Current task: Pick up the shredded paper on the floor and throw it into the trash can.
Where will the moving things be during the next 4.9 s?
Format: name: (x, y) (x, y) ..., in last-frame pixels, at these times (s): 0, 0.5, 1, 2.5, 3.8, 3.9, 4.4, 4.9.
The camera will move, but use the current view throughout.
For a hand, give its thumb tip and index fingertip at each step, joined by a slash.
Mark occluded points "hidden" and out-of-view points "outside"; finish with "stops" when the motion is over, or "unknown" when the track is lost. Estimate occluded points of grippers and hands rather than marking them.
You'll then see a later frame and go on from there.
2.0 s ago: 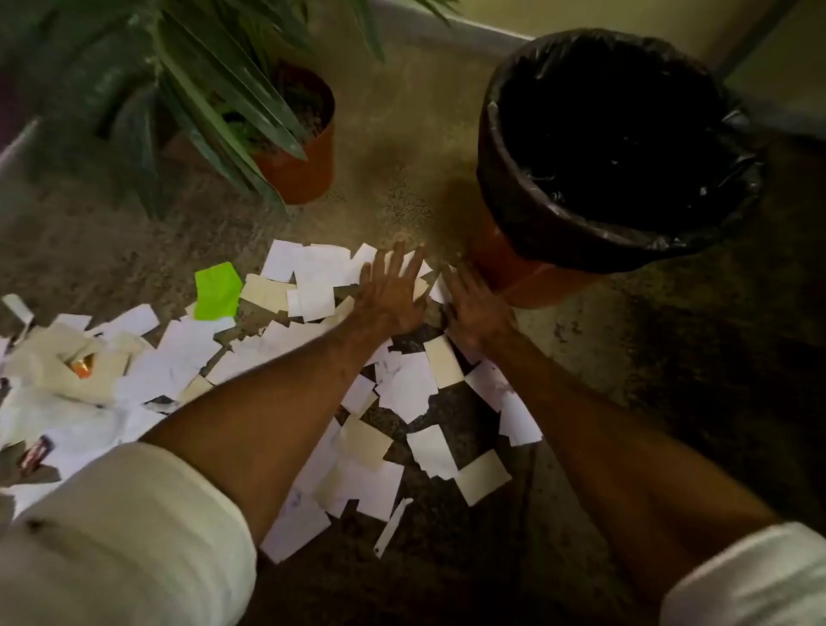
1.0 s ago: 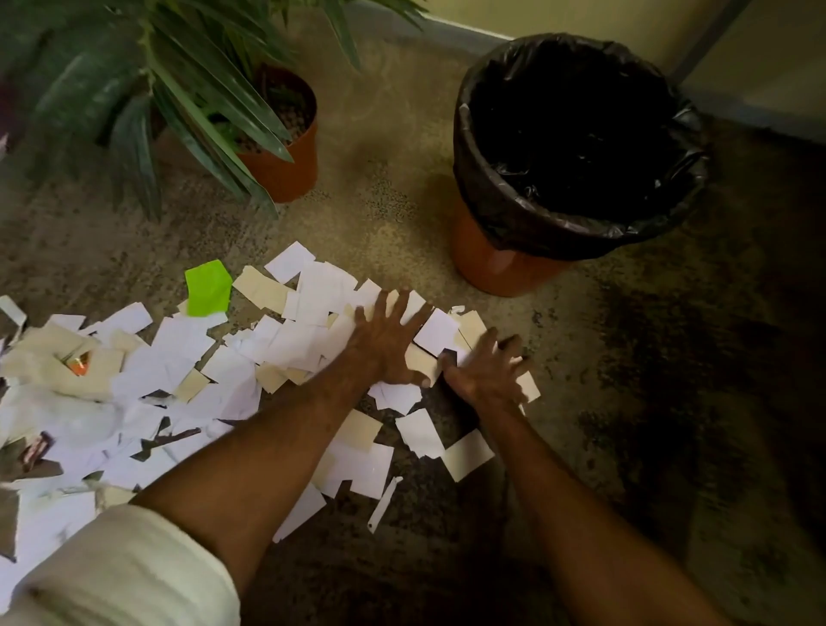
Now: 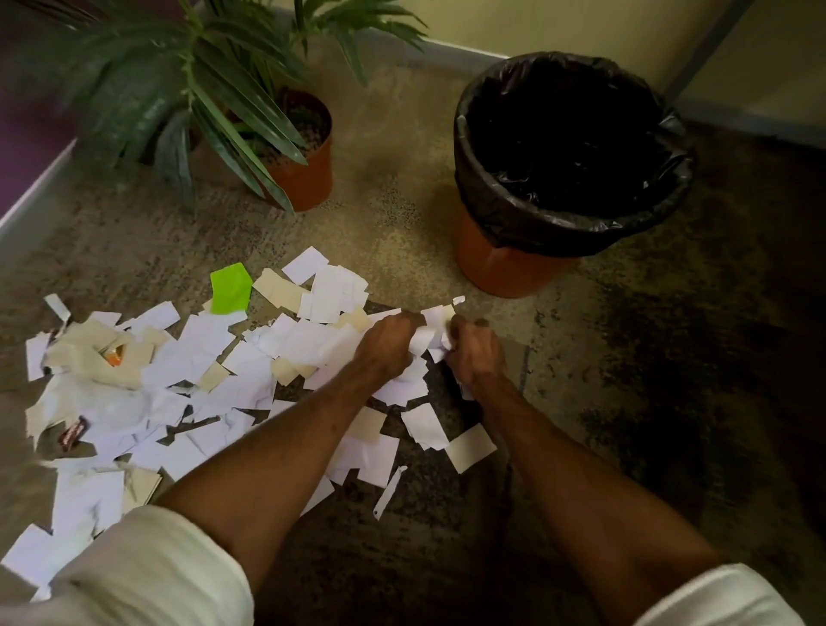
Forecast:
bunch of white and beige paper scraps: (434, 333) (426, 318) (447, 147) hidden hidden hidden hidden hidden
bunch of white paper scraps: hidden hidden hidden hidden (322, 380) (322, 381) (333, 378) (354, 323)
left hand: (409, 353)/(420, 317) (393, 317)/(412, 284) (432, 102)/(458, 42) (395, 226)/(413, 211) (338, 430)/(294, 348) (338, 424)/(296, 348) (312, 404)/(309, 372) (322, 345)/(312, 319)
right hand: (454, 349)/(455, 332) (457, 333)/(455, 333) (461, 171)/(471, 168) (455, 239)/(442, 247) (350, 423)/(319, 333) (349, 416)/(323, 333) (346, 390)/(339, 362) (382, 344)/(391, 309)

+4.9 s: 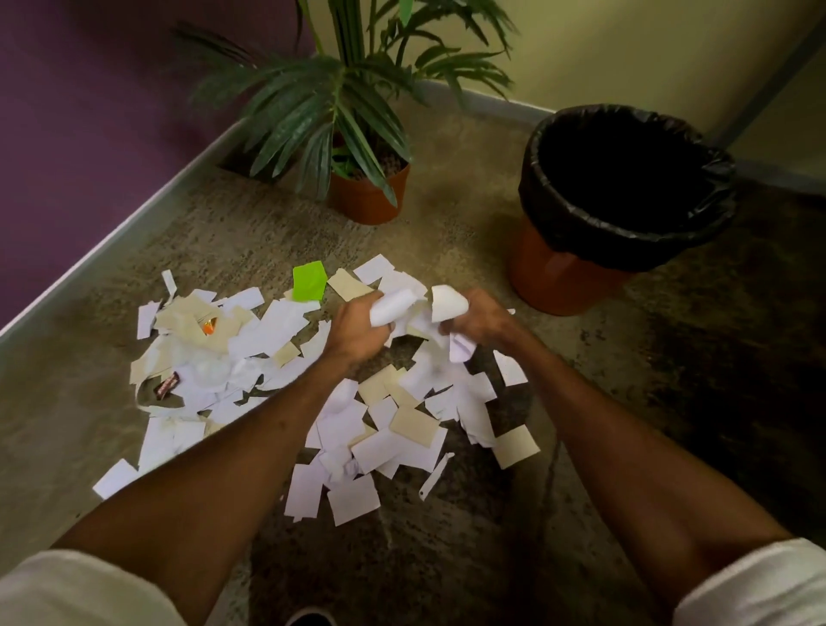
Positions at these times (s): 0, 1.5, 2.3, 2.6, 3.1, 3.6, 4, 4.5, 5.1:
bunch of paper scraps with a green piece: hidden hidden (377, 284) (397, 324) (433, 381) (443, 397) (437, 400) (429, 397) (425, 401)
left hand: (394, 327)/(387, 305) (527, 151)/(534, 134) (380, 301)/(375, 273) (404, 338)/(399, 309) (424, 381)/(409, 338) (434, 426)/(411, 352) (426, 425)/(411, 375) (419, 418)/(416, 378) (417, 413)/(423, 390)
right hand: (446, 333)/(454, 305) (614, 121)/(595, 113) (402, 308)/(393, 281) (427, 343)/(422, 324) (491, 343)/(509, 321) (479, 365)/(486, 363) (430, 440)/(469, 373) (432, 442)/(451, 391) (432, 422)/(443, 400)

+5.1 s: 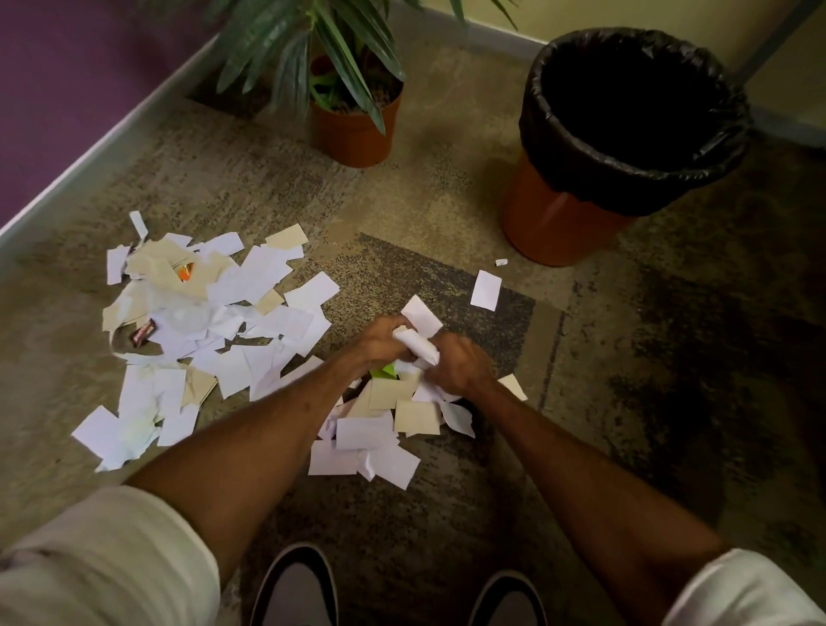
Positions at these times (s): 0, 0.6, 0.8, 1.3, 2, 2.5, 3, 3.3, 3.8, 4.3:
bunch of paper scraps with a green piece: (413, 351) (454, 258) (520, 151) (669, 36) (640, 157) (640, 157) (640, 157) (640, 157) hidden hidden
small wad of white paper scraps: hidden hidden hidden hidden hidden hidden (431, 317) (431, 323) (414, 348) (405, 367)
left hand: (405, 361)/(411, 339) (453, 259)/(459, 226) (502, 151)/(516, 109) (657, 37)/outside (619, 47)/(656, 40) (623, 56)/(639, 19) (436, 265)/(448, 251) (424, 339)/(433, 304) (405, 358)/(413, 318) (399, 373)/(399, 350)
right hand: (420, 370)/(431, 349) (467, 272)/(481, 242) (530, 170)/(544, 142) (671, 54)/(691, 25) (651, 99)/(725, 7) (704, 52)/(716, 25) (489, 269)/(486, 254) (477, 290)/(486, 269) (501, 331)/(494, 329) (505, 405)/(495, 381)

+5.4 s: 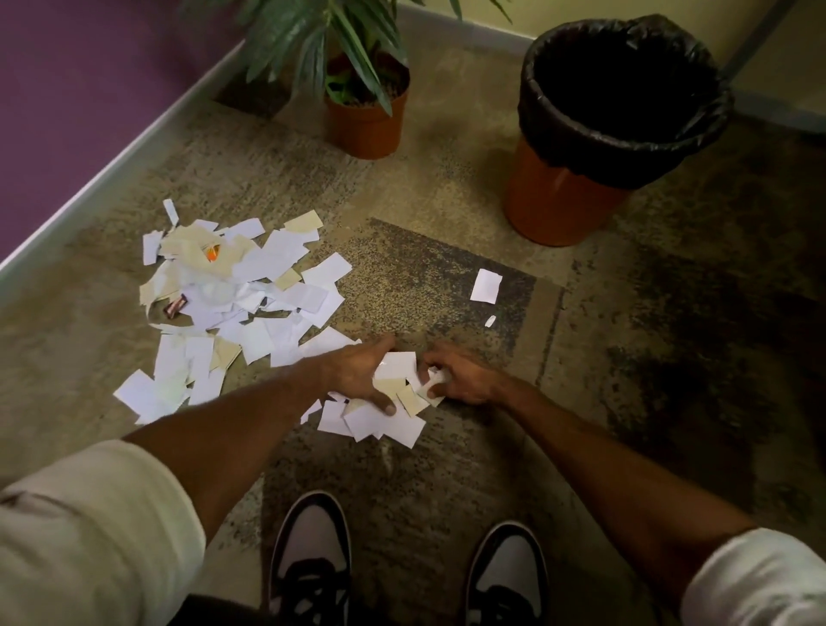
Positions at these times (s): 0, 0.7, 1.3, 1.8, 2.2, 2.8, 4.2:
small stack of beige and white paper scraps: (429, 385) (458, 310) (469, 279) (474, 278) (478, 278) (476, 257) hidden
small wad of white paper scraps: (394, 372) (394, 333) (323, 311) (319, 301) (321, 298) (342, 278) hidden
left hand: (396, 412)/(399, 354) (395, 346)/(387, 332) (345, 327)/(326, 305) (338, 322)/(326, 301) (340, 319)/(327, 299) (341, 298)/(338, 278) outside/(604, 7)
right hand: (432, 395)/(428, 379) (457, 323)/(471, 314) (473, 288)/(483, 270) (482, 276)/(487, 265) (487, 277)/(485, 265) (472, 256)/(478, 248) (664, 44)/(661, 32)

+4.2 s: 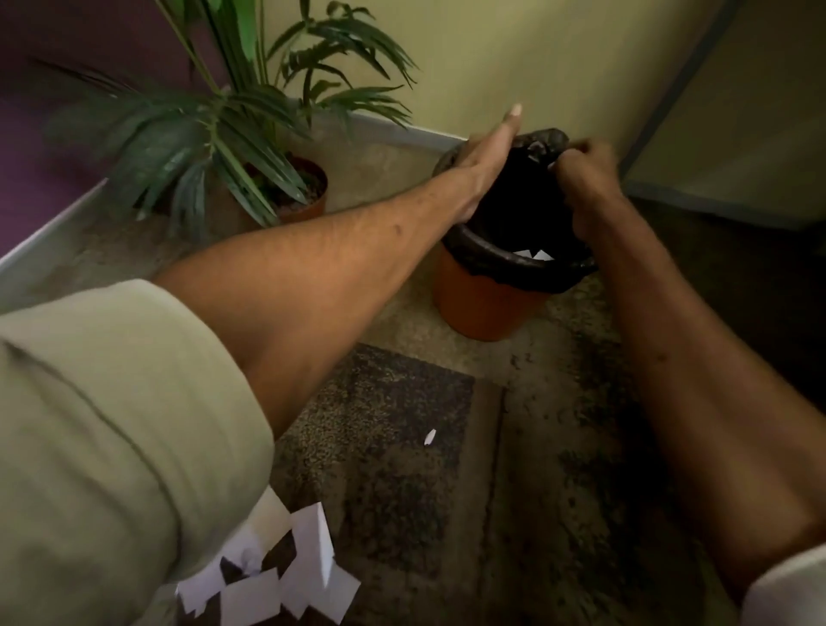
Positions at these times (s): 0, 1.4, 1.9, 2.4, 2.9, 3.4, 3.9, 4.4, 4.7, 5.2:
large handful of white paper scraps: hidden (232, 541) (205, 488) (201, 479) (198, 486) (205, 497) (204, 467) (271, 317) (425, 160) (541, 179)
left hand: (524, 110)/(500, 134) (244, 612)/(200, 517) (205, 524)/(140, 466) (211, 518)/(155, 448) (203, 517)/(167, 464) (188, 520)/(168, 490) (157, 484)/(140, 448) (224, 331)/(198, 330) (385, 185)/(363, 169) (513, 156)/(497, 136)
right hand: (560, 169)/(556, 155) (292, 601)/(249, 522) (224, 435)/(239, 382) (210, 475)/(206, 424) (198, 531)/(212, 433) (219, 517)/(210, 455) (218, 486)/(222, 433) (272, 308)/(286, 277) (436, 140)/(457, 111) (549, 171)/(579, 149)

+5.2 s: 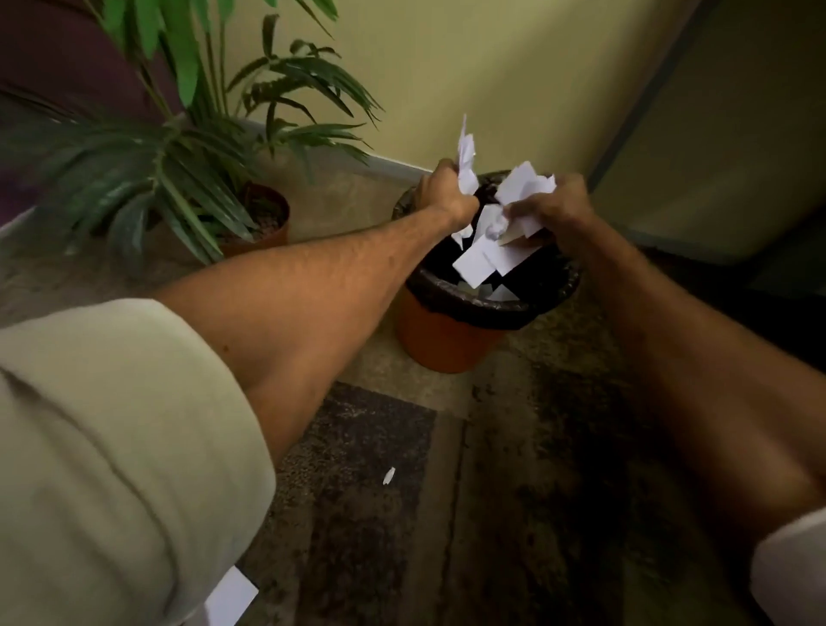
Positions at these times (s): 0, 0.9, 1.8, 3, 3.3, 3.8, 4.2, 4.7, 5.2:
few white paper slips: hidden hidden (95, 577) (98, 578) (61, 616) (83, 599) (125, 616) outside outside
white rectangular paper piece: (230, 598) (230, 598) (230, 598) (230, 598) (230, 598) (230, 598) (230, 598) outside (30, 547)
left hand: (470, 200)/(455, 179) (348, 271)/(355, 234) outside/(79, 622) outside outside outside outside outside outside
right hand: (503, 215)/(531, 195) (397, 196)/(379, 193) (109, 595)/(102, 523) (146, 556)/(142, 549) (129, 588)/(132, 585) (107, 592)/(93, 554) (154, 606)/(138, 606) outside/(199, 609) (13, 578)/(3, 561)

